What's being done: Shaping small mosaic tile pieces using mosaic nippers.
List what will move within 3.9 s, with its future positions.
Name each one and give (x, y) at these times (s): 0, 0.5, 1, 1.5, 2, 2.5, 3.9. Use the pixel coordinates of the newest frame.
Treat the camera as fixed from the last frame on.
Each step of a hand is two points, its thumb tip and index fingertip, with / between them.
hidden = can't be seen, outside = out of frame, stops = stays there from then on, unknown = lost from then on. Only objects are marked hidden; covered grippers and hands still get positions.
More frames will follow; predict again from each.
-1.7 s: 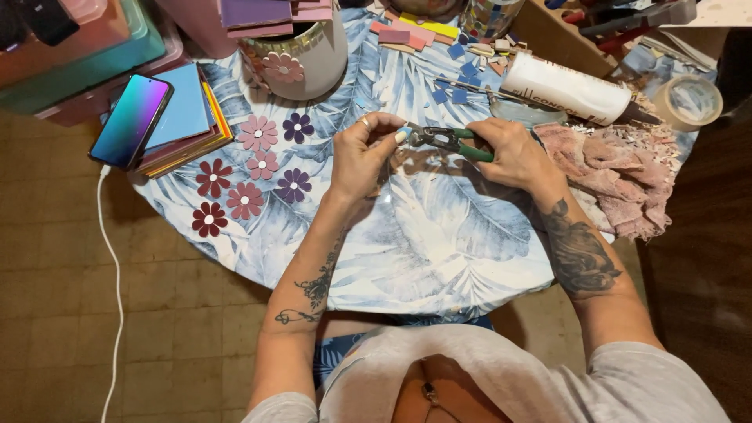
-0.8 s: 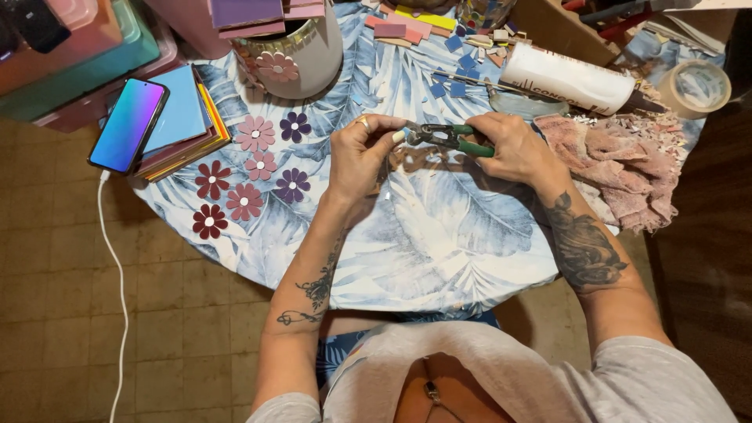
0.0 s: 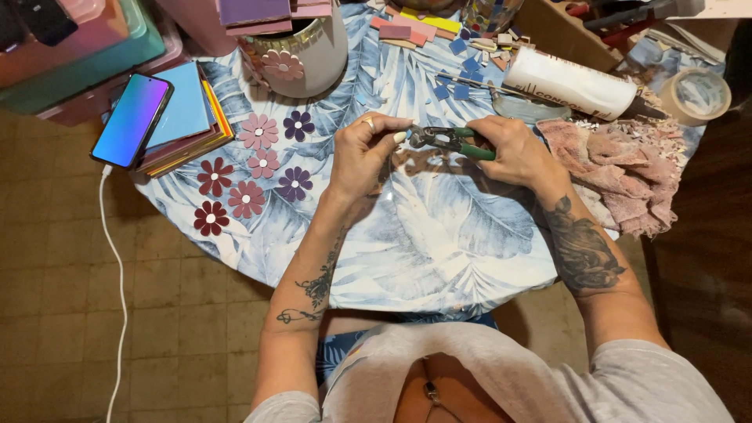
green-handled mosaic nippers: (452, 139) (452, 143) (455, 135) (450, 140) (451, 142) (451, 143) (448, 154)
small light blue tile piece: (408, 134) (409, 139) (409, 128) (402, 135) (406, 138) (404, 141) (403, 152)
left hand: (401, 134)/(407, 121) (401, 140)/(410, 126) (401, 128)/(402, 130) (395, 128)/(396, 143) (398, 129)/(399, 146) (400, 132)/(396, 151) (398, 152)/(392, 160)
right hand: (471, 153)/(466, 131) (470, 155)/(465, 132) (468, 147)/(466, 135) (468, 152)/(468, 144) (463, 149)/(462, 140) (464, 150)/(463, 137) (465, 158)/(459, 144)

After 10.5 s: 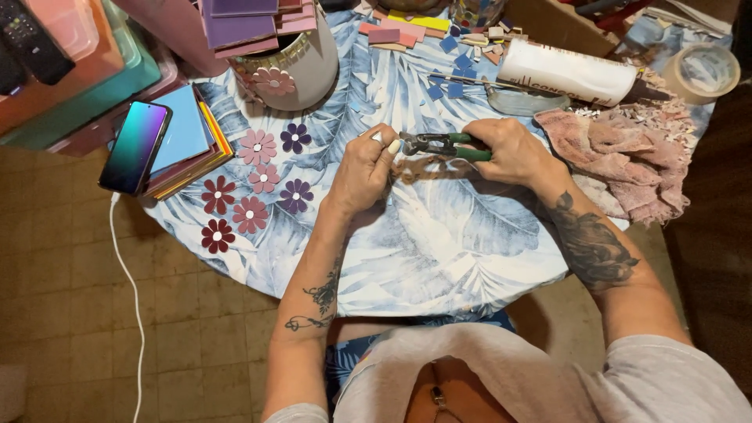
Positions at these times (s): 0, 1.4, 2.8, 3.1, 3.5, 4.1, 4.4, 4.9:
green-handled mosaic nippers: (447, 145) (446, 146) (439, 141) (456, 118) (453, 118) (452, 119) (448, 123) (442, 136)
small light blue tile piece: (401, 145) (401, 145) (392, 134) (383, 128) (381, 121) (384, 120) (383, 120) (393, 126)
left hand: (394, 141)/(394, 156) (394, 142)/(395, 157) (384, 132)/(389, 152) (377, 124)/(374, 139) (383, 131)/(380, 107) (384, 134)/(382, 106) (380, 128)/(381, 106) (391, 126)/(390, 114)
right hand: (459, 151)/(465, 145) (461, 150)/(462, 141) (448, 148)/(453, 143) (465, 143)/(459, 126) (466, 145)/(455, 126) stops

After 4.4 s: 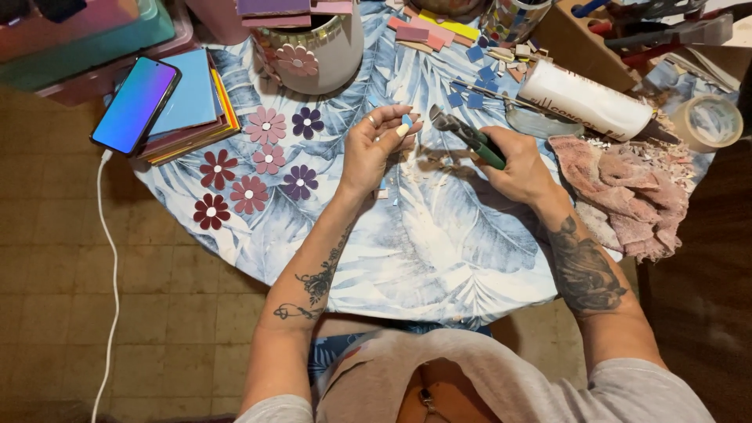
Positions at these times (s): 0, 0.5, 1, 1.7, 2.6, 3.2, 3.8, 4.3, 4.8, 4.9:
green-handled mosaic nippers: (468, 134) (460, 147) (461, 149) (459, 152) (461, 154) (459, 158) stops
small light blue tile piece: (407, 121) (418, 129) (420, 132) (418, 139) (419, 144) (420, 150) stops
left hand: (403, 129)/(406, 106) (416, 128)/(416, 116) (419, 131)/(420, 120) (410, 133)/(410, 151) (412, 135)/(413, 155) (415, 141)/(410, 158) stops
right hand: (479, 160)/(474, 138) (476, 168)/(472, 143) (474, 166)/(472, 147) (475, 170)/(469, 146) (475, 165)/(476, 157) (473, 167)/(469, 153) stops

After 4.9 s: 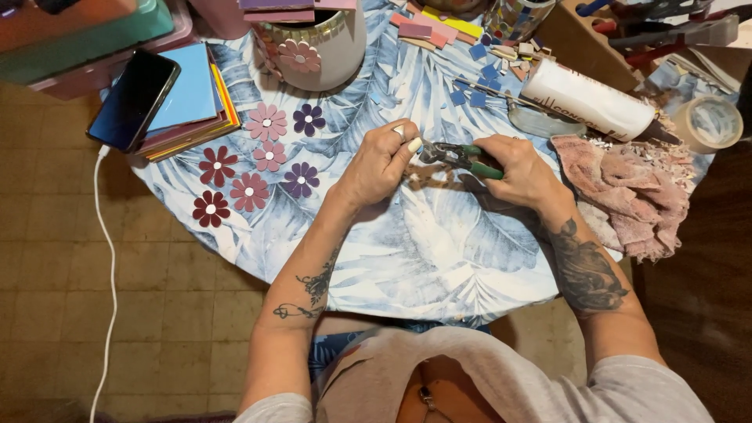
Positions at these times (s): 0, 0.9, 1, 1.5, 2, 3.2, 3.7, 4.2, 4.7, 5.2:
green-handled mosaic nippers: (462, 156) (464, 157) (462, 155) (486, 126) (475, 132) (475, 132) (478, 130) (476, 136) (464, 142) (465, 145)
small light blue tile piece: (419, 148) (420, 149) (419, 148) hidden hidden hidden (376, 103) stops
small light blue square tile: hidden hidden hidden (374, 159) (374, 159) (374, 159) (372, 159) (405, 129) (415, 121) (422, 132)
left hand: (415, 137)/(411, 156) (416, 138)/(413, 157) (415, 138)/(413, 155) (362, 115)/(359, 129) (369, 119)/(372, 110) (362, 110)/(358, 104) (367, 162)/(358, 151) (405, 133)/(407, 116) (411, 127)/(409, 107) (423, 132)/(424, 117)
right hand: (473, 168)/(469, 150) (475, 165)/(474, 157) (472, 165)/(473, 154) (495, 149)/(490, 128) (488, 151)/(485, 130) (489, 152)/(486, 131) (485, 152)/(486, 129) (487, 156)/(486, 133) (483, 165)/(482, 140) (484, 169)/(480, 136)

